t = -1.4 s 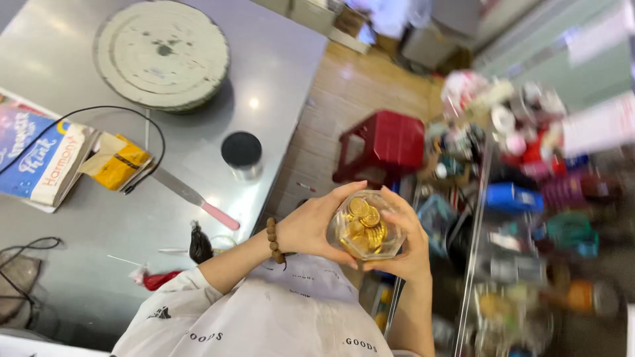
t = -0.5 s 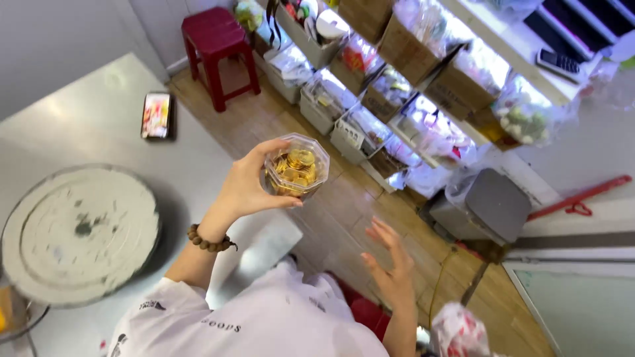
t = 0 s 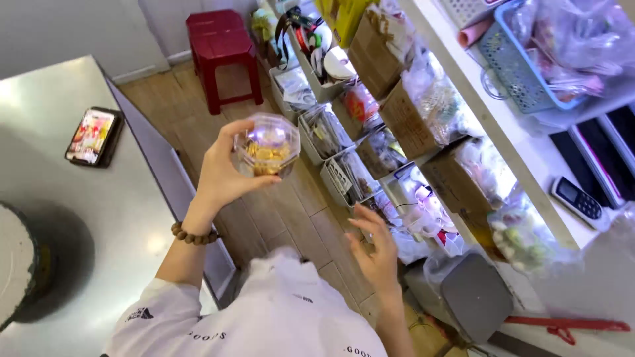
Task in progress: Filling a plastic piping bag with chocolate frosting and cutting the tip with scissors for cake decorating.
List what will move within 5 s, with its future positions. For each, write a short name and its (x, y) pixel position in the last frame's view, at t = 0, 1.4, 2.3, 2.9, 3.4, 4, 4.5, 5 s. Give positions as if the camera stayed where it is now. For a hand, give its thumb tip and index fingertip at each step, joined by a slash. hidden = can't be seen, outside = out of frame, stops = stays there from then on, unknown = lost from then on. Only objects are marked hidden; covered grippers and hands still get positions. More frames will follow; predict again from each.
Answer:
clear jar of gold coins: (266, 146) outside hidden hidden hidden hidden hidden hidden
left hand: (279, 182)/(252, 126) outside outside outside outside unknown
right hand: (346, 240)/(350, 221) (329, 93)/(336, 85) outside outside outside unknown

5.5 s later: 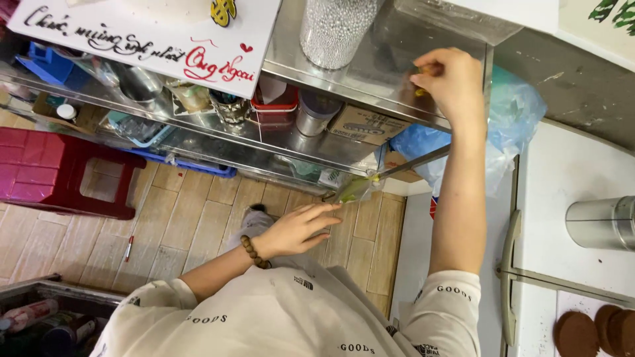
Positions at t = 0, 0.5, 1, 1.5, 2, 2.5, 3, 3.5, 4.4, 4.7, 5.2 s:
yellow rubber band: (425, 69) (389, 40) (389, 40) (389, 40) hidden hidden hidden hidden hidden hidden hidden
yellow rubber band: (421, 90) (438, 68) (417, 64) (402, 62) hidden hidden hidden hidden hidden hidden hidden
left hand: (326, 237)/(337, 221) (308, 224)/(316, 207) (324, 224)/(336, 211) (341, 254)/(357, 246) (416, 285)/(419, 298) (502, 293)/(524, 282) outside outside outside outside outside
right hand: (414, 78)/(421, 61) (353, 7)/outside (421, 52)/(441, 29) (408, 135)/(421, 117) (435, 297)/(451, 284) outside/(527, 314) outside outside outside outside outside

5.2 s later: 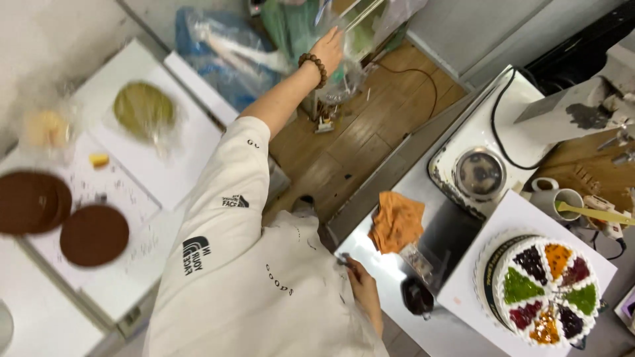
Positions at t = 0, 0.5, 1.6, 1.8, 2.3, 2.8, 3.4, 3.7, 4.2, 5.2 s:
clear plastic piping bag: hidden hidden (344, 74) (335, 193) (393, 228) (357, 281) (363, 306) (352, 310) (356, 342) (371, 323)
left hand: (334, 59)/(333, 48) (311, 53)/(309, 50) (332, 95)/(340, 89) (362, 183)/(362, 174) (369, 202)/(386, 165) (338, 275)/(334, 275) (350, 299)/(337, 290) (341, 311)/(340, 298) (336, 317)/(338, 326) (371, 333)/(370, 320)
right hand: (348, 270)/(348, 259) (342, 236)/(346, 230) (332, 210)/(357, 191) (332, 198)/(391, 168) (402, 268)/(395, 258) (363, 323)/(383, 291) (381, 318)/(380, 306) (378, 323)/(366, 317) (406, 322)/(397, 318) (356, 329)/(356, 325)

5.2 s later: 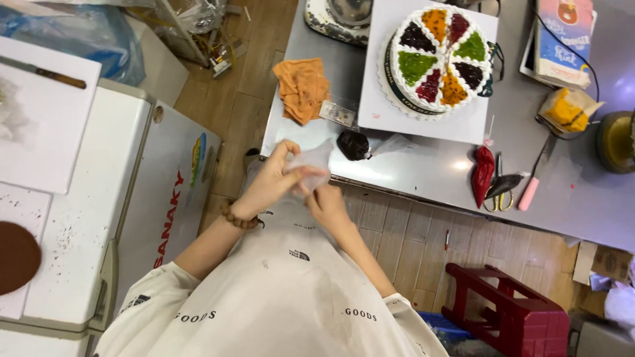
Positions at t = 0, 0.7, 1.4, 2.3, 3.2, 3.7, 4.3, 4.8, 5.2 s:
clear plastic piping bag: (310, 169) (320, 193) (301, 167) (245, 179) (255, 164) (229, 191) (234, 191) (220, 207) (223, 208)
piping bag of dark chocolate: (353, 145) (353, 145) (353, 145) (353, 145) (356, 140) (326, 145) (264, 77) (263, 118) (260, 154)
left hand: (304, 167)/(299, 158) (278, 150)/(281, 156) (274, 145)/(275, 151) (265, 216)/(275, 171) (287, 184)/(282, 150) (264, 185)/(239, 161) (281, 173)/(221, 156) (273, 181)/(201, 187) (274, 181)/(201, 190)
right hand: (307, 188)/(306, 186) (296, 195)/(286, 160) (306, 207)/(290, 176) (256, 201)/(242, 188) (371, 138)/(344, 143) (331, 161)/(324, 131) outside/(276, 26) (278, 4)/(293, 59) (310, 73)/(305, 106)

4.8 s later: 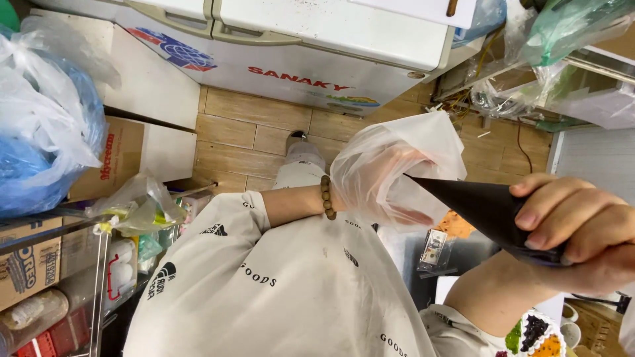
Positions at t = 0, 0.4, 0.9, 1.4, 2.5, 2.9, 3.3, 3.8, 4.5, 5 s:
clear plastic piping bag: (397, 171) (393, 172) (391, 176) (392, 177) (395, 171) (392, 168) (394, 167) (403, 164) (446, 164) (440, 161)
piping bag of dark chocolate: (501, 216) (478, 222) (478, 234) (481, 238) (502, 243) (494, 241) (512, 237) (512, 228) (556, 179) (506, 211)
left hand: (425, 220)/(428, 158) (420, 218)/(421, 156) (418, 224)/(418, 169) (418, 225)/(424, 172) (425, 216)/(428, 163) (421, 214)/(426, 162) (418, 213)/(426, 162) (421, 204)/(448, 161) (466, 175)/(484, 161) (442, 207)/(480, 177)
right hand: outside/(574, 251) (622, 299)/(532, 264) (610, 319)/(527, 275) (609, 325)/(530, 279) outside/(556, 289) outside/(557, 286) outside/(578, 279) outside/(578, 259) (610, 192)/(619, 107) outside/(555, 251)

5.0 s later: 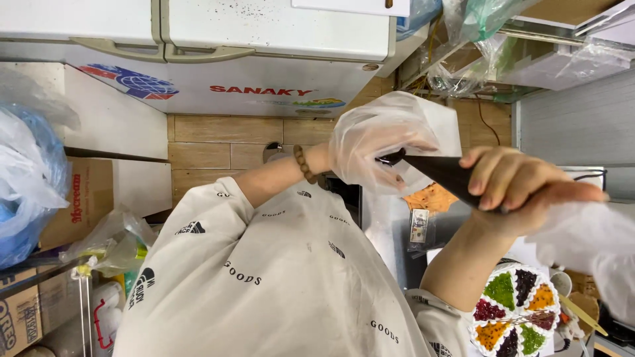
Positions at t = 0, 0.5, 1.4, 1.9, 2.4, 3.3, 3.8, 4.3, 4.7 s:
clear plastic piping bag: (394, 144) (387, 149) (377, 155) (374, 167) (375, 147) (384, 149) (420, 104) (500, 127) (492, 148)
piping bag of dark chocolate: (461, 178) (469, 195) (453, 180) (402, 184) (407, 202) (408, 215) (409, 228) stops
left hand: (405, 187)/(433, 152) (406, 186)/(427, 151) (394, 169)/(403, 155) (380, 172)/(386, 159) (395, 165)/(402, 160) (396, 167)/(406, 146) (385, 150)/(395, 133) (470, 49)/(466, 65) (460, 94)/(474, 79)
right hand: (601, 193)/(514, 207) (615, 232)/(517, 233) (533, 189)/(484, 196) (415, 188)/(399, 171) (423, 203)/(419, 192) (432, 179)/(413, 159) (443, 185)/(478, 166) (394, 184)/(397, 172) (468, 171)/(473, 153)

